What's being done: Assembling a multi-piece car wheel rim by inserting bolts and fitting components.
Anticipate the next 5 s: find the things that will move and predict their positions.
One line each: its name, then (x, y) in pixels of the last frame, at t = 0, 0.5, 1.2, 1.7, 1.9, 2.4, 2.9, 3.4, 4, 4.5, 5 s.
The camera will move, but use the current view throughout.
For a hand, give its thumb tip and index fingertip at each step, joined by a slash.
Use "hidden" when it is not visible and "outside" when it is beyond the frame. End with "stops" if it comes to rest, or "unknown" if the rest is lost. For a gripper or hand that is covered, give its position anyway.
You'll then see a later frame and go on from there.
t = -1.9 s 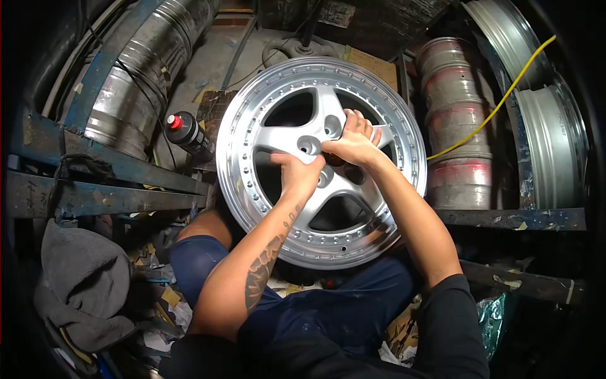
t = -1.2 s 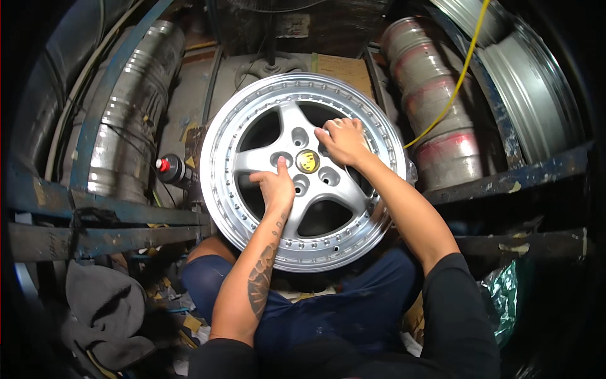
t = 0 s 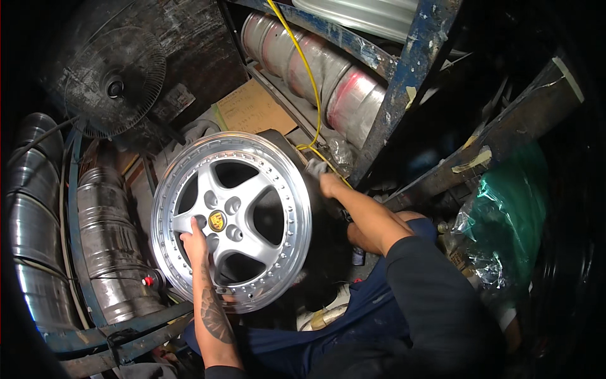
small clear zip bag of parts: (339, 153) (324, 148) (278, 157) (233, 238) (253, 244) (271, 248) (245, 269) (257, 268) (256, 267) (239, 260) (340, 325)
left hand: (192, 218)/(189, 235) (189, 224)/(180, 243) (247, 228)/(208, 198) (248, 257)/(242, 232) (263, 261)/(254, 234) (260, 249)/(266, 238) (257, 271)/(258, 258) (256, 271)/(258, 269) (253, 275)/(243, 259) (228, 271)/(247, 253) (338, 332)/(334, 313)
right hand: (324, 186)/(322, 178) (322, 171)/(326, 162) (307, 165)/(307, 156) (245, 201)/(247, 206) (273, 213)/(277, 212) (294, 226)/(294, 221) (269, 270)/(267, 265) (259, 253)/(263, 247) (269, 262)/(270, 257) (270, 277)/(273, 274) (352, 336)/(352, 333)

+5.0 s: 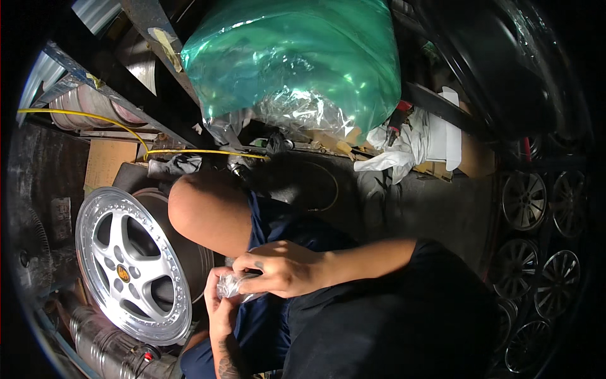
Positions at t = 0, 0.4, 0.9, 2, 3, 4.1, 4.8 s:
small clear zip bag of parts: (235, 286) (236, 306) (267, 312) (236, 272) (211, 279) (161, 275) (178, 232)
red air blow gun: hidden (281, 202) hidden (108, 271) (106, 267) hidden hidden
left hand: (233, 296)/(232, 275) (231, 307)/(236, 296) (255, 315)/(259, 300) (223, 266)/(227, 259) (201, 275)/(204, 265) (169, 269)/(160, 260) (180, 233)/(182, 217)
right hand: (259, 288)/(247, 288) (254, 310)/(242, 310) (275, 222)/(270, 215) (119, 233)/(116, 226) (121, 231)/(119, 225) (159, 267)/(151, 264) (159, 216)/(158, 214)

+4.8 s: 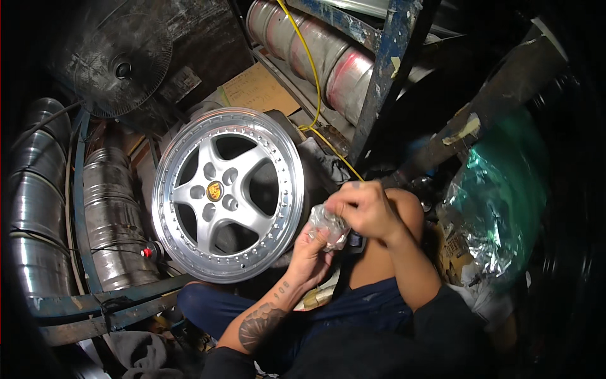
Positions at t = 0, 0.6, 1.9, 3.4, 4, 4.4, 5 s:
metal valve stem: hidden (360, 174) (206, 229) (214, 235) stops
left hand: (327, 229)/(330, 216) (305, 184)/(311, 179) (212, 234)/(202, 232) (217, 242)/(212, 238) (216, 244)/(206, 240) (218, 245)/(208, 241) (221, 247)/(210, 242)
right hand: (332, 205)/(332, 203) (370, 151)/(359, 169) (202, 221)/(209, 225) (215, 236)/(210, 227) (223, 243)/(208, 220) (214, 239)/(203, 220) (211, 234)/(205, 194)

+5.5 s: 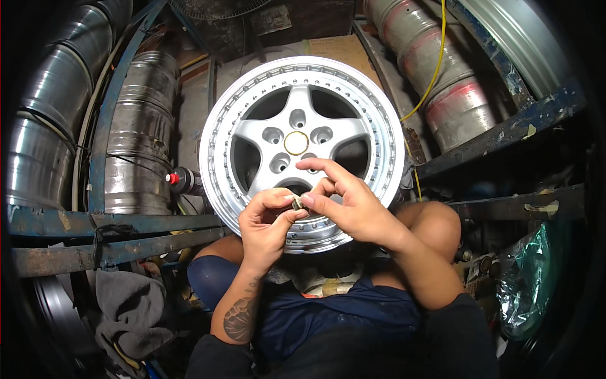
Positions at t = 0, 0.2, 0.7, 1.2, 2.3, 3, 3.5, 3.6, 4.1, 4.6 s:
metal valve stem: (297, 202) (306, 200) (300, 204) (304, 196) (280, 181) (311, 211) (319, 212) (320, 212) (322, 210) (297, 228)
left hand: (298, 212)/(290, 202) (301, 212)/(294, 202) (300, 214)/(293, 205) (298, 209)/(291, 198) (273, 186)/(285, 188) (299, 200)/(321, 211) (305, 203)/(312, 215) (305, 203)/(312, 216) (311, 205)/(315, 214) (294, 229)/(288, 228)
right hand: (308, 208)/(303, 166) (316, 199)/(320, 149) (312, 220)/(300, 176) (316, 217)/(316, 155) (322, 194)/(314, 174) (315, 219)/(312, 204) (320, 221)/(320, 203) (322, 221)/(321, 203) (327, 216)/(322, 201) (302, 244)/(297, 228)

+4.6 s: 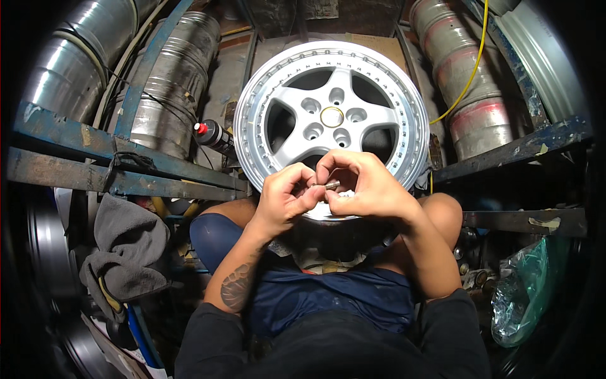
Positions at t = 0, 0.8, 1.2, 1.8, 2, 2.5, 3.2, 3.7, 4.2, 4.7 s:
metal valve stem: (324, 186) (275, 219) (292, 216) (308, 212) (312, 211) (316, 212) (319, 211) (321, 215) (323, 212) hidden
left hand: (321, 186)/(313, 187) (265, 215)/(278, 210) (303, 233)/(304, 229) (311, 216)/(313, 209) (307, 219)/(312, 211) (311, 222)/(311, 215) (315, 227)/(318, 223) (318, 223)/(323, 222) (317, 220)/(317, 210) (317, 219)/(317, 211)
right hand: (328, 200)/(325, 185) (335, 182)/(332, 173) (327, 189)/(320, 177) (332, 190)/(331, 183) (333, 195)/(326, 183) (333, 200)/(333, 197) (332, 208)/(327, 200) (336, 200)/(328, 190) (335, 205)/(327, 195) (358, 171)/(351, 166)

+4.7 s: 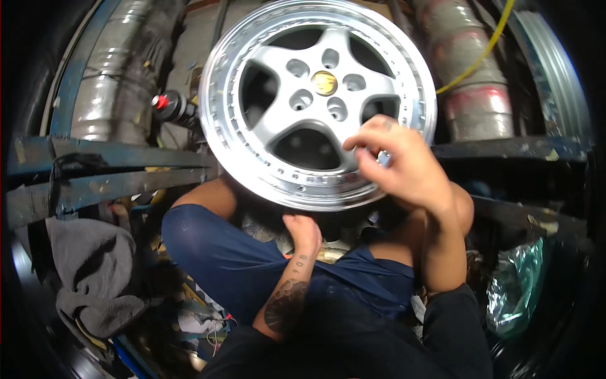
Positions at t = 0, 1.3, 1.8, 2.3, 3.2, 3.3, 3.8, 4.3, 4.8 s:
red air blow gun: hidden hidden (358, 238) (375, 243) (445, 258) (430, 248) (418, 255) (370, 191) (361, 194)
left hand: (300, 200)/(299, 191) (328, 236)/(331, 235) (342, 251)/(343, 253) (348, 217)/(352, 224) (373, 218)/(372, 224) (376, 218)/(373, 227) (312, 195)/(315, 187) (308, 192)/(306, 182) (304, 189)/(296, 178)
right hand: (364, 156)/(355, 149) (393, 203)/(397, 200) (361, 248)/(366, 245) (362, 227)/(365, 224) (434, 272)/(441, 266) (421, 259)/(434, 261) (407, 264)/(413, 271) (362, 210)/(394, 224) (355, 214)/(389, 221)

